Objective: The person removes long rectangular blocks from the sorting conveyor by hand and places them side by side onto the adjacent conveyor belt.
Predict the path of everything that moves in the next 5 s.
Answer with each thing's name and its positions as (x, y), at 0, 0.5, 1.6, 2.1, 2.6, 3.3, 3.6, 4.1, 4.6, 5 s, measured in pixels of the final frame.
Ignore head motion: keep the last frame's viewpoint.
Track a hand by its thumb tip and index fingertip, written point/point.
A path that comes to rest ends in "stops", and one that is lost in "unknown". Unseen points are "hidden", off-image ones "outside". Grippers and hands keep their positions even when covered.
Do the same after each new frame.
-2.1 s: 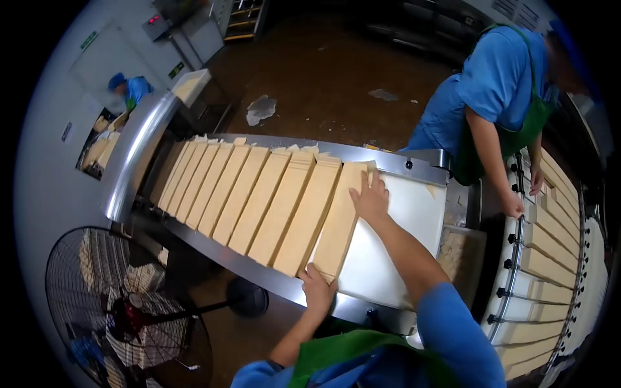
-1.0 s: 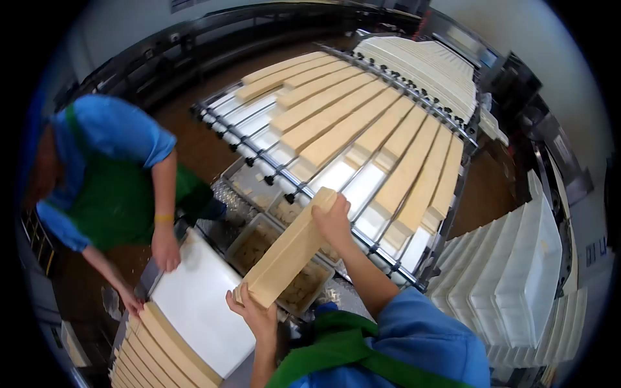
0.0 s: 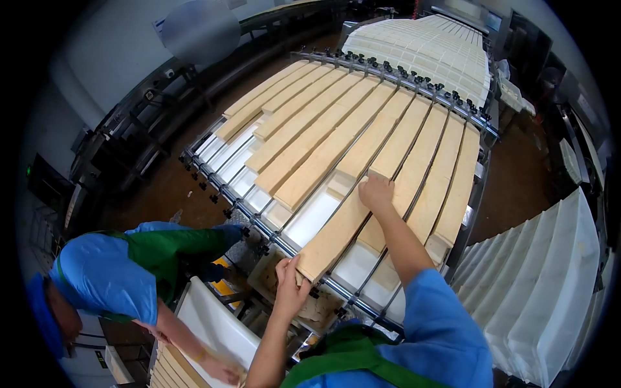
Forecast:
long beige block: (335, 233) (344, 220) (338, 223) stops
long beige block: (193, 377) (193, 377) (202, 361) (207, 357) (218, 344) (278, 265) (292, 238) (303, 227) (305, 222) (309, 211)
left hand: (304, 280)/(297, 256) (295, 282)/(278, 259) outside (222, 387)/outside (228, 384)/(214, 386) (245, 319)/(216, 306) (260, 292)/(239, 272) (272, 273)/(252, 253) (280, 267)/(261, 249) (277, 262)/(261, 244)
right hand: (364, 184)/(372, 181) (308, 269)/(308, 267) (219, 342)/(213, 329) (170, 354)/(162, 339) (181, 336)/(181, 317) (289, 227)/(311, 215) (318, 189)/(333, 186) (328, 179)/(342, 171) (334, 179)/(345, 170) (271, 249)/(281, 219)

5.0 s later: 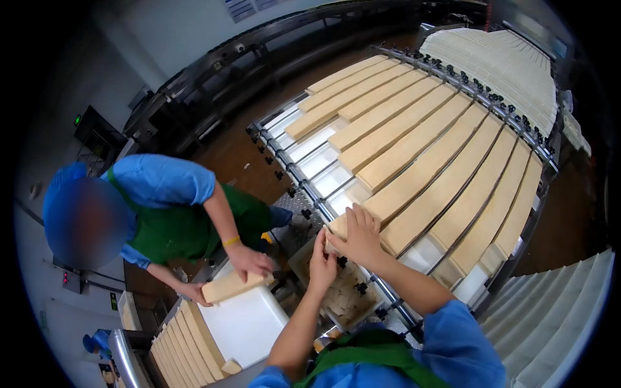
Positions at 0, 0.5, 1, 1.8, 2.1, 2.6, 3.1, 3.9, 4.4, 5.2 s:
long beige block: (374, 207) (368, 213) (391, 197) (385, 183) (384, 193) hidden hidden hidden hidden hidden
long beige block: (203, 339) (203, 339) (203, 339) (203, 339) (203, 339) (224, 325) (226, 324) (281, 301) (437, 332) (469, 299)
left hand: (335, 250)/(324, 229) (290, 309)/(274, 297) (294, 337)/(280, 329) (293, 338)/(280, 330) (248, 359)/(234, 363) (236, 362)/(220, 367) (237, 355)/(224, 362) (270, 338)/(248, 325) (387, 375)/(400, 379) (418, 355)/(435, 348)
right hand: (333, 236)/(350, 208) (338, 239)/(355, 218) (338, 209)/(350, 198) (361, 189)/(373, 170) (331, 207)/(346, 181) (246, 297)/(241, 280) (191, 313)/(189, 296) (298, 271)/(319, 254) (475, 284)/(482, 277) (495, 249)/(501, 242)

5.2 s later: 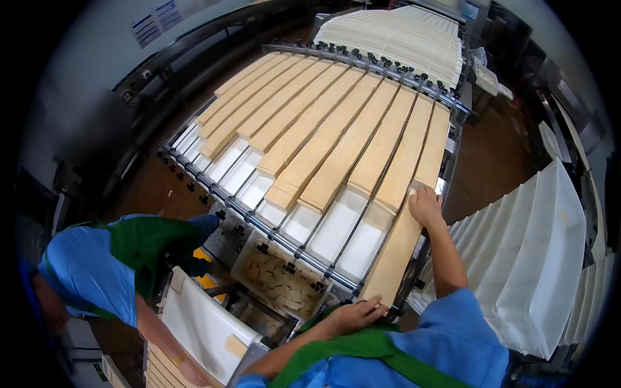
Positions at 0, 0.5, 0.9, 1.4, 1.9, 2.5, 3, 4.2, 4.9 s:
long beige block: (398, 247) (397, 246) (390, 249) (352, 273) (352, 273) hidden hidden hidden hidden
long beige block: (168, 383) (168, 383) (168, 383) (168, 383) (178, 367) (177, 365) (187, 335) (350, 265) (361, 256)
left hand: (371, 318)/(384, 306) (378, 295)/(384, 288) (311, 309)/(302, 304) (218, 368)/(204, 378) (216, 386)/outside (213, 383)/outside (221, 370)/(202, 366) (330, 329)/(317, 303) (342, 311)/(330, 285)
right hand: (413, 196)/(420, 189) (404, 202)/(422, 190) (377, 207)/(390, 189) (255, 273)/(246, 253) (203, 337)/(191, 324) (154, 350)/(148, 335) (173, 312)/(174, 289) (375, 209)/(384, 201) (369, 207)/(379, 188)

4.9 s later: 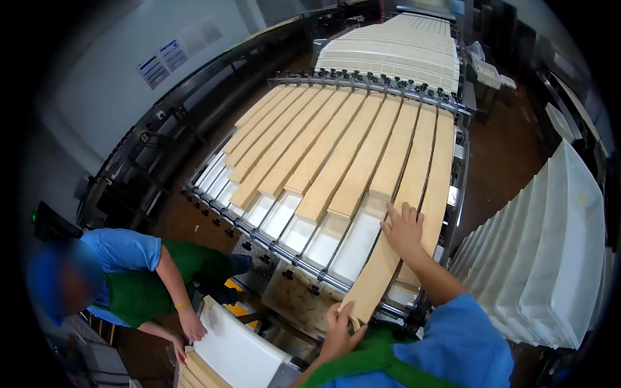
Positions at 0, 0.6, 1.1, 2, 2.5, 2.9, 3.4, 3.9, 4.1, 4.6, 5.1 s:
long beige block: (377, 272) (366, 274) (370, 269) (376, 259) (373, 264) (368, 269) (371, 261) (370, 256) (382, 244) (375, 247) (344, 280)
left hand: (364, 325)/(351, 302) (314, 323)/(302, 303) unknown
right hand: (383, 225)/(391, 206) (365, 309)/(361, 296) unknown

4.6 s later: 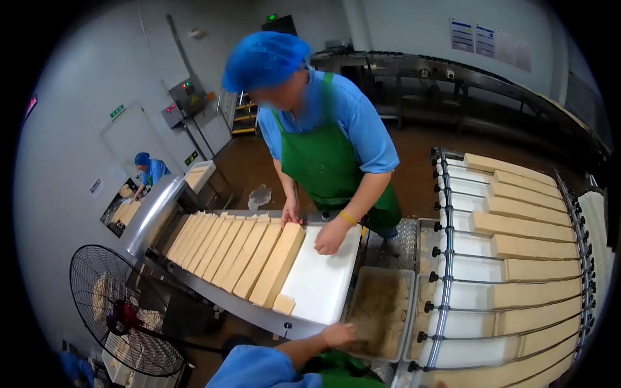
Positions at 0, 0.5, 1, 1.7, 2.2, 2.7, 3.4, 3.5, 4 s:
long beige block: (475, 377) (456, 377) (462, 371) (445, 370) (445, 370) (445, 370) (445, 370) (445, 370) hidden
long beige block: (258, 260) (258, 260) (258, 260) (264, 260) (261, 255) (262, 251) (314, 267) (322, 272) (430, 352)
left hand: (348, 339)/(350, 338) (347, 341)/(351, 339) (347, 340)/(352, 339) (262, 304)/(242, 291) (269, 300)/(252, 288) (270, 299)/(255, 287) (289, 300)/(283, 281) (293, 299)/(289, 279) (378, 361)/(398, 336)
right hand: outside/(437, 383) (425, 383)/(437, 375) (423, 381)/(428, 374) (429, 379)/(445, 374) (426, 367)/(429, 360) (284, 239)/(296, 226) (333, 249)/(358, 245) (345, 256)/(370, 254) (481, 342)/(487, 354)

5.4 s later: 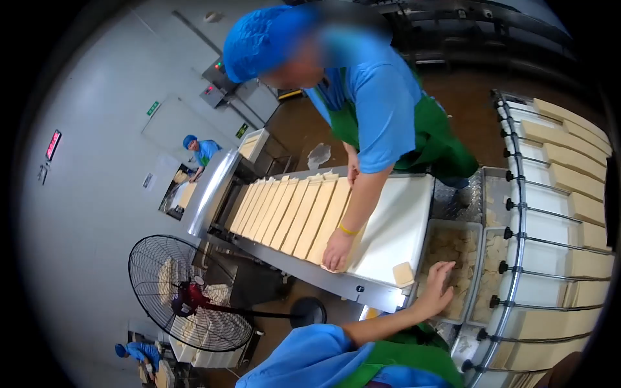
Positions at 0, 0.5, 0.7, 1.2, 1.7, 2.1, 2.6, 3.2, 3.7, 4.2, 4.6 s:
long beige block: (315, 216) (315, 216) (315, 216) (347, 221) (353, 222) (373, 228) (453, 231) (524, 221) (540, 224) (556, 228) (562, 228)
left hand: (448, 287)/(451, 262) (374, 273)/(366, 255) (341, 263)/(327, 251) (335, 264)/(316, 252) (338, 261)/(320, 245) (349, 262)/(332, 241) (401, 247)/(398, 221) (496, 221)/(502, 190) (514, 226)/(519, 199) (482, 229)/(487, 207) (435, 276)/(437, 257)
right hand: (443, 276)/(411, 159) (271, 205)/(248, 145) (291, 228)/(255, 154) (354, 182)/(357, 182) (340, 187)/(351, 173) (367, 193)/(387, 183) (483, 209)/(509, 214) (569, 223)/(571, 232) (574, 224)/(581, 230) (524, 215)/(521, 206) (520, 216)/(523, 209)

